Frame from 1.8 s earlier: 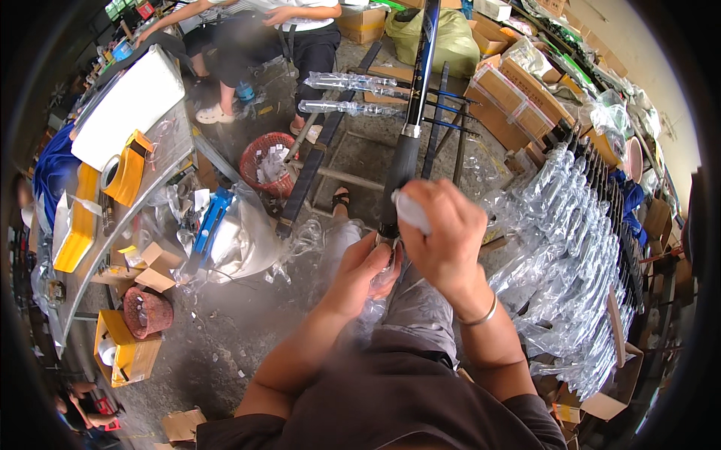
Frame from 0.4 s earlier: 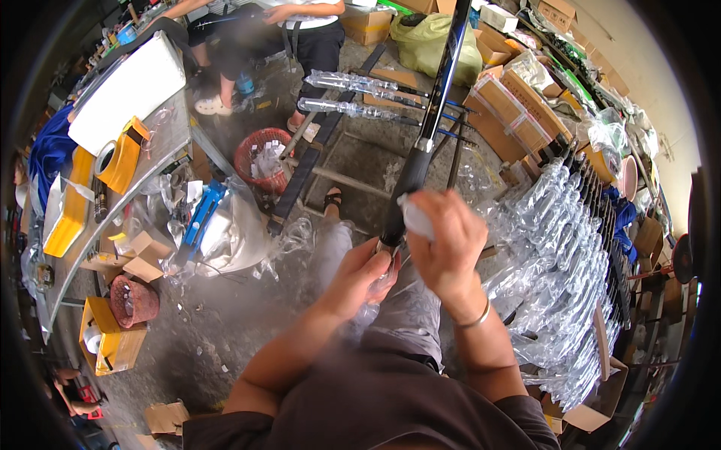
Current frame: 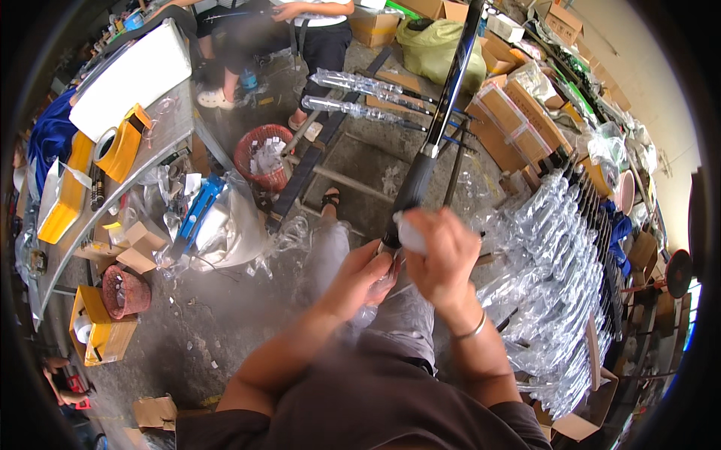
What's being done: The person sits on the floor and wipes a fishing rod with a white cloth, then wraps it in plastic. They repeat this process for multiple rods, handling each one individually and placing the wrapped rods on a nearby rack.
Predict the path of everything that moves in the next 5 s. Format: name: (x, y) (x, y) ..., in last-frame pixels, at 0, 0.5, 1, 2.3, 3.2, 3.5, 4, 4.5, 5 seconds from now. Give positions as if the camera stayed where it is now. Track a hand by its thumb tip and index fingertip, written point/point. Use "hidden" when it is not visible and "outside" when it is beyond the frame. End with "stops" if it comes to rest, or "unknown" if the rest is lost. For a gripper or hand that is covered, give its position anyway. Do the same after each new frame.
black and blue fishing rod: (429, 150) (429, 152) (429, 154) (360, 105) (386, 127) (361, 139) (348, 152) (338, 159) (326, 170)
white cloth: (410, 234) (408, 242) (405, 244) (422, 256) (395, 252) (396, 251) (399, 279) (401, 284) (378, 260)
left hand: (385, 253)/(395, 268) (385, 255)/(392, 270) (384, 256)/(392, 270) (339, 209)/(361, 226) (377, 245)/(377, 242) (364, 236)/(369, 235) (354, 226)/(359, 227) (354, 230)/(358, 232) (350, 234)/(352, 232)
right hand: (415, 232)/(413, 215) (412, 234)/(413, 220) (412, 238)/(409, 220) (442, 235)/(437, 246) (407, 269)/(407, 232) (421, 242)/(414, 244) (402, 276)/(399, 277) (398, 270)/(397, 270) (368, 260)/(378, 252)

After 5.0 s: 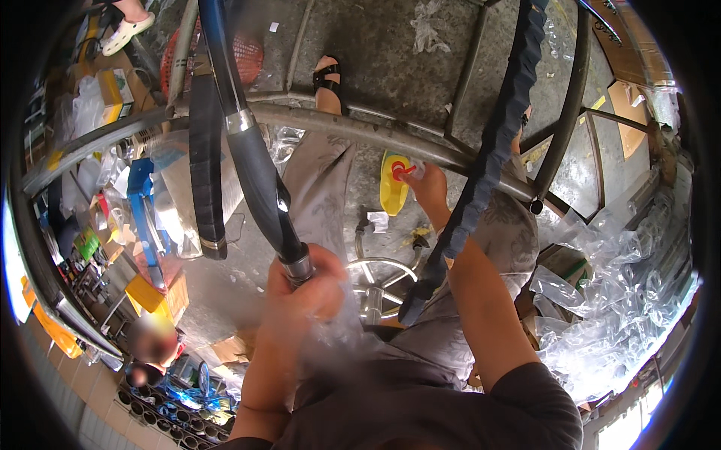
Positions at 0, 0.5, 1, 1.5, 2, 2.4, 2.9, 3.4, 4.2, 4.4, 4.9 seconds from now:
black and blue fishing rod: (240, 121) (247, 123) (255, 123) (270, 100) hidden hidden hidden hidden hidden hidden outside
white cloth: (417, 171) (414, 170) (415, 170) (436, 164) (505, 334) outside outside outside outside outside outside
left hand: (328, 286)/(332, 274) (334, 287)/(337, 276) (337, 280)/(341, 271) (342, 278)/(348, 273) (362, 441)/(372, 428) outside outside outside outside outside outside
right hand: (402, 173)/(416, 156) (398, 172)/(413, 155) (400, 173)/(411, 154) (423, 163)/(437, 152) (537, 328)/(536, 313) unknown

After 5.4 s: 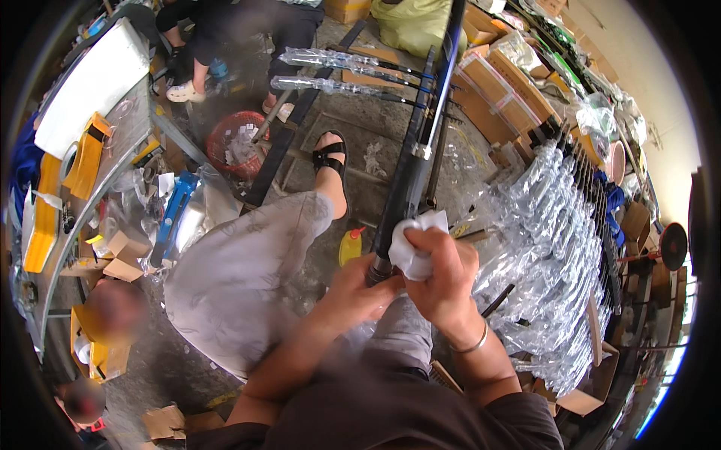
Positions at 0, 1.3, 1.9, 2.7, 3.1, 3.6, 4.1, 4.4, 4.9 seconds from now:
black and blue fishing rod: (421, 151) (374, 119) (391, 135) (396, 141) (395, 141) (387, 126) (398, 139) (391, 127) (379, 143)
white cloth: (413, 245) (387, 249) (393, 255) (398, 258) (396, 257) (417, 230) (392, 221) (386, 247) (378, 242)
left hand: (403, 282)/(398, 284) (368, 258)/(357, 266) (373, 263)/(369, 266) (377, 265)/(374, 270) (376, 265)/(371, 269) (376, 257)/(371, 266) (380, 265)/(374, 269) (375, 263)/(371, 265) (370, 274)/(368, 278)
right hand: (407, 249)/(414, 229) (368, 211)/(355, 195) (376, 213)/(363, 206) (384, 220)/(368, 206) (385, 219)/(371, 201) (411, 217)/(418, 197) (395, 228)/(395, 206) (389, 254)/(389, 233) (377, 249)/(378, 228)

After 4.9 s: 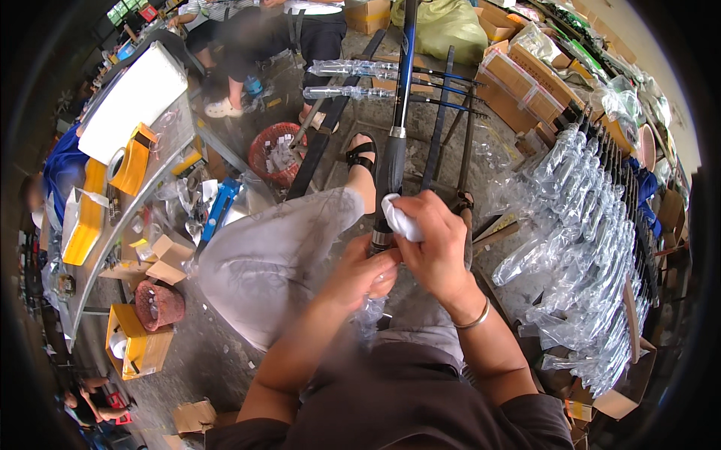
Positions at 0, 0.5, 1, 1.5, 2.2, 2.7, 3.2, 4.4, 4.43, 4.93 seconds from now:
black and blue fishing rod: (397, 133) (390, 131) (403, 137) (376, 131) (394, 138) (396, 140) stops
white cloth: (400, 218) (392, 203) (388, 218) (399, 249) (406, 257) (406, 254) stops
right hand: (400, 227)/(398, 203) (405, 218)/(396, 191) (403, 223)/(396, 202) (417, 248)/(408, 226) (389, 215)/(372, 216) (392, 219)/(373, 216) stops

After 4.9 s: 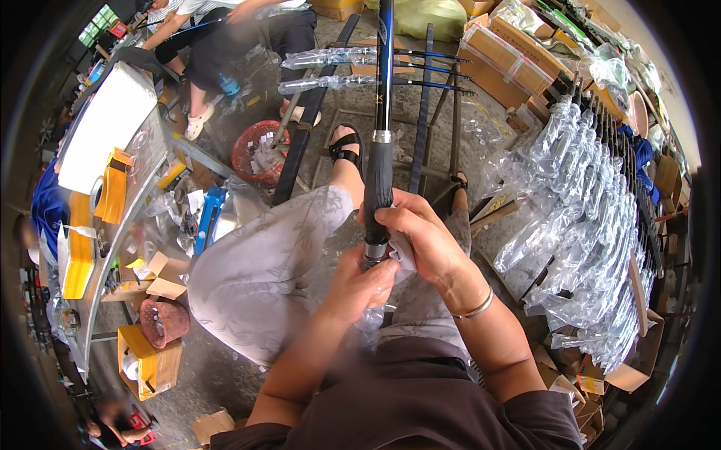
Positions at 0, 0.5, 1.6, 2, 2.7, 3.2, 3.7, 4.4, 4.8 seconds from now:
white cloth: (401, 252) (404, 255) (417, 233) (418, 235) (420, 239) (403, 190) (386, 250) (401, 242) (386, 253)
right hand: (384, 223)/(364, 218) (387, 224)/(367, 219) (411, 235)/(412, 220) (409, 231)/(410, 218) (421, 216)/(422, 212) (407, 187)/(395, 170) (398, 257)/(389, 239) (403, 238)/(400, 221) (400, 250)/(395, 233)

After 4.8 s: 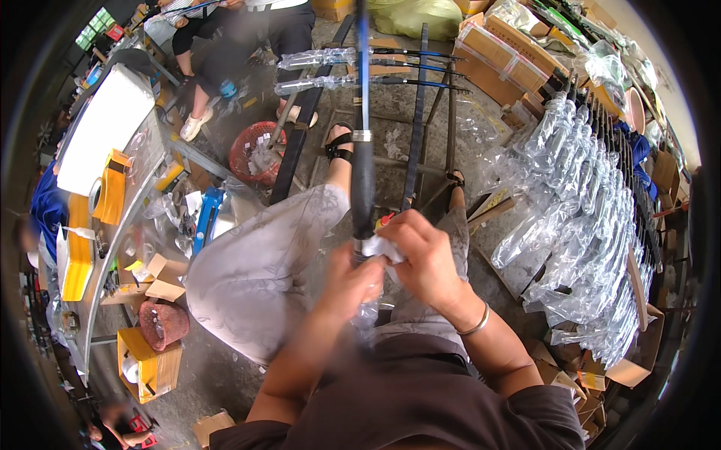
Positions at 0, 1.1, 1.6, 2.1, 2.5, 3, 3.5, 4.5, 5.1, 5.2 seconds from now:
black and blue fishing rod: (362, 136) (376, 140) (395, 145) (377, 137) (393, 144) (394, 147) (383, 146) (400, 126) (407, 131) (408, 131)
white cloth: (382, 249) (388, 229) (394, 238) (386, 255) (388, 260) (392, 258) (426, 217) (392, 265) (411, 245) (411, 225)
left hand: (387, 260)/(385, 260) (388, 262)/(386, 259) (398, 262)/(392, 262) (391, 263)/(388, 261) (398, 267)/(396, 264) (398, 274)/(396, 269) (388, 280)/(386, 280) (387, 266)/(381, 246) (387, 269)/(375, 250) (387, 270)/(371, 253)
right hand: (396, 246)/(390, 228) (392, 225)/(382, 209) (401, 236)/(388, 220) (393, 238)/(387, 223) (395, 252)/(387, 233) (393, 242)/(390, 227) (404, 200)/(413, 185) (408, 251)/(386, 230) (420, 208)/(403, 181) (415, 193)/(400, 162)

